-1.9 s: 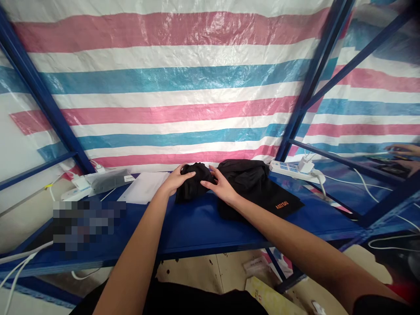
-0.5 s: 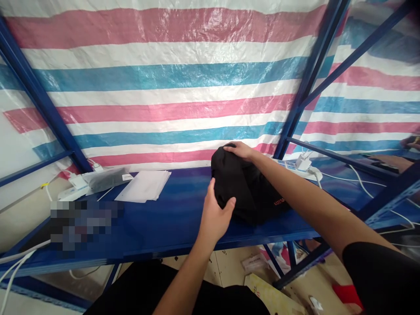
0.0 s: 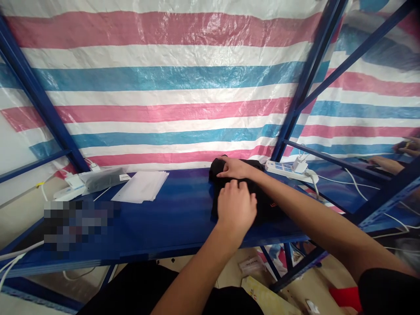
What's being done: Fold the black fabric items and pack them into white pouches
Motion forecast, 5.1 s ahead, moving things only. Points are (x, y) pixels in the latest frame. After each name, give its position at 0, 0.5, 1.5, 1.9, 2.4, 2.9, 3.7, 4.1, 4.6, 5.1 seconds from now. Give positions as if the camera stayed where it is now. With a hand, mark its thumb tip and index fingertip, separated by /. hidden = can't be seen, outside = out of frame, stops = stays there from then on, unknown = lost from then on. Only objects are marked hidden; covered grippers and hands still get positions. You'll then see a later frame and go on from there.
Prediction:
black fabric hood with orange logo: (104, 181) (104, 181) (104, 181) (104, 181) (104, 181) (105, 177) (180, 171) (181, 179) stops
translucent white pouch: (106, 180) (106, 180) (106, 180) (106, 180) (106, 180) (106, 175) (180, 170) (181, 179) (184, 177) (183, 175)
left hand: (254, 194)/(247, 186) (257, 197)/(247, 184) (155, 182)/(154, 182) (154, 184)/(154, 183) (160, 180)/(156, 183) (162, 182)/(158, 176) (172, 169)/(170, 167) (183, 178)/(183, 176) (186, 181)/(191, 181) (172, 166)/(173, 170)
right hand: (217, 175)/(218, 159) (264, 164)/(266, 160) (192, 190)/(191, 187) (193, 191)/(192, 187) (150, 175)/(150, 173) (128, 172)/(126, 168) (198, 176)/(199, 171) (190, 181)/(186, 173) (190, 182)/(187, 182) (205, 171)/(203, 172)

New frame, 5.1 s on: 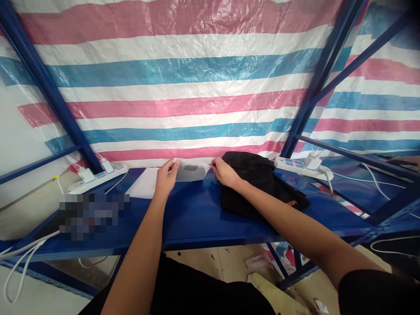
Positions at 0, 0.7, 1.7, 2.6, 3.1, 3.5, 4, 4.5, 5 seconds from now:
black fabric hood with orange logo: (192, 172) (197, 174) (199, 175) (201, 171) (199, 173) (199, 174) (196, 185) (197, 178) (199, 180)
translucent white pouch: (192, 170) (196, 172) (198, 172) (157, 169) (153, 179) (153, 180) stops
left hand: (180, 161)/(182, 165) (195, 179)/(195, 158) (187, 167)/(190, 174) (143, 163)/(142, 163) (141, 174)/(140, 169) (166, 177)/(163, 178) (161, 179)/(154, 176) (186, 172)/(184, 162) (189, 171)/(188, 172)
right hand: (213, 166)/(211, 167) (201, 181)/(198, 172) (201, 177)/(200, 176) (213, 168)/(214, 167) (211, 170)/(212, 169) (210, 159)/(203, 168) (200, 180)/(201, 165) (206, 166)/(205, 168) (206, 167)/(207, 165)

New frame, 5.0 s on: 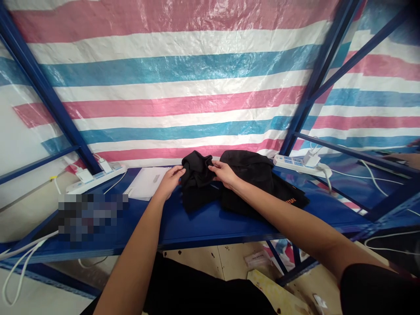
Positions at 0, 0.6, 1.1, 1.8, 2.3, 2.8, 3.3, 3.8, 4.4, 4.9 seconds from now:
black fabric hood with orange logo: (198, 179) (238, 164) (252, 182) (251, 178) (251, 178) (251, 178) (251, 178) (251, 178) (257, 174) (234, 165)
translucent white pouch: (147, 182) (147, 182) (147, 182) (147, 182) (147, 182) (149, 179) (138, 179) stops
left hand: (187, 170)/(187, 171) (206, 150)/(206, 150) (208, 171)/(208, 170) (162, 177)/(162, 178) (161, 180)/(160, 181) (158, 173)/(158, 175) (163, 180)/(163, 179) (201, 170)/(203, 170) (251, 168)/(239, 151) (197, 146)/(197, 145)
right hand: (205, 166)/(206, 164) (255, 114)/(249, 118) (247, 147)/(250, 146) (197, 184)/(195, 180) (196, 185)/(195, 181) (197, 185)/(195, 182) (196, 185)/(195, 182) (242, 150)/(246, 148) (260, 147)/(260, 148) (251, 131)/(255, 131)

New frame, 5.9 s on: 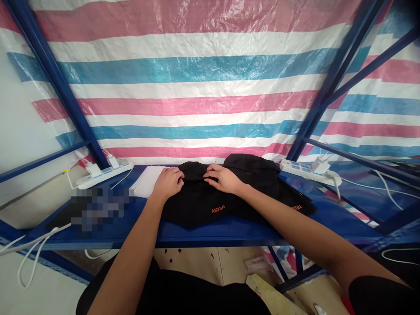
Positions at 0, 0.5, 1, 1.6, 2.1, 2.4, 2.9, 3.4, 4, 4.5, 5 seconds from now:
black fabric hood with orange logo: (194, 195) (188, 192) (195, 188) (186, 195) (186, 192) (188, 195) (186, 198) (195, 194) (196, 181) (197, 181) (201, 177)
left hand: (180, 179)/(185, 179) (233, 202)/(226, 194) (203, 194)/(207, 191) (166, 195)/(166, 192) (183, 204)/(184, 197) (177, 208)/(181, 201) (189, 242)/(191, 212) (191, 207)/(191, 204) (194, 177)/(194, 176) (197, 181)/(192, 173) (200, 180)/(198, 168)
right hand: (207, 180)/(202, 178) (210, 175)/(211, 169) (214, 170)/(211, 157) (188, 173)/(189, 171) (196, 174)/(198, 169) (197, 173)/(194, 167) (195, 174)/(192, 166) (212, 174)/(196, 184) (188, 169)/(194, 173) (202, 200)/(191, 181) (209, 159)/(208, 168)

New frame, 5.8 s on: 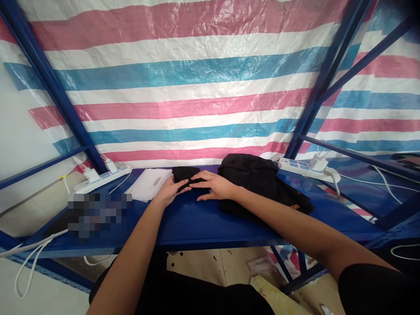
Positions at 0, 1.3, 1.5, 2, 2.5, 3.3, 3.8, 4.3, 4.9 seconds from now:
black fabric hood with orange logo: (187, 177) (194, 181) (192, 180) (196, 182) (197, 182) (197, 180) (196, 180) (199, 173) (200, 174)
left hand: (190, 180)/(187, 174) (190, 179)/(192, 178) (188, 179)/(189, 178) (195, 189)/(196, 179) (195, 183)/(192, 183) (197, 183)/(192, 179) (190, 176)/(187, 167) (157, 183)/(156, 184) (155, 184)/(155, 182)
right hand: (199, 200)/(190, 187) (200, 180)/(198, 180) (203, 181)/(194, 182) (200, 183)/(196, 178) (201, 189)/(199, 181) (202, 187)/(196, 170) (201, 180)/(197, 175) (203, 174)/(202, 167) (202, 174)/(202, 168)

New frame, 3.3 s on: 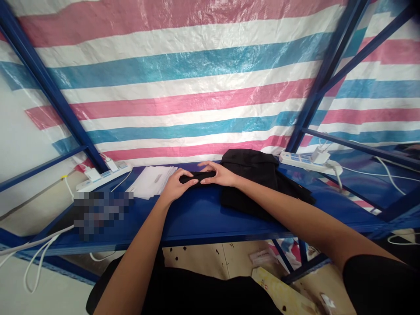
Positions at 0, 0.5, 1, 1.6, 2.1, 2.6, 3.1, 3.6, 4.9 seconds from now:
black fabric hood with orange logo: (198, 177) (196, 177) (200, 169) (200, 170) (197, 167) (195, 174) (199, 177) (201, 174) (199, 172)
translucent white pouch: (151, 181) (151, 181) (151, 181) (155, 178) (166, 166) (187, 178) (189, 177) (190, 176) (191, 171)
left hand: (197, 179)/(193, 176) (190, 172)/(187, 163) (158, 180)/(157, 181) (156, 181)/(155, 180) (169, 175)/(162, 163) (188, 180)/(190, 164) (188, 183)/(192, 166) (188, 180)/(195, 170) (189, 176)/(193, 163)
right hand: (202, 183)/(197, 166) (202, 176)/(197, 171) (203, 170)/(202, 164) (203, 170)/(202, 164) (202, 166)/(200, 162) (197, 181)/(188, 174) (196, 184)/(192, 176) (202, 178)/(192, 170) (198, 181)/(194, 167)

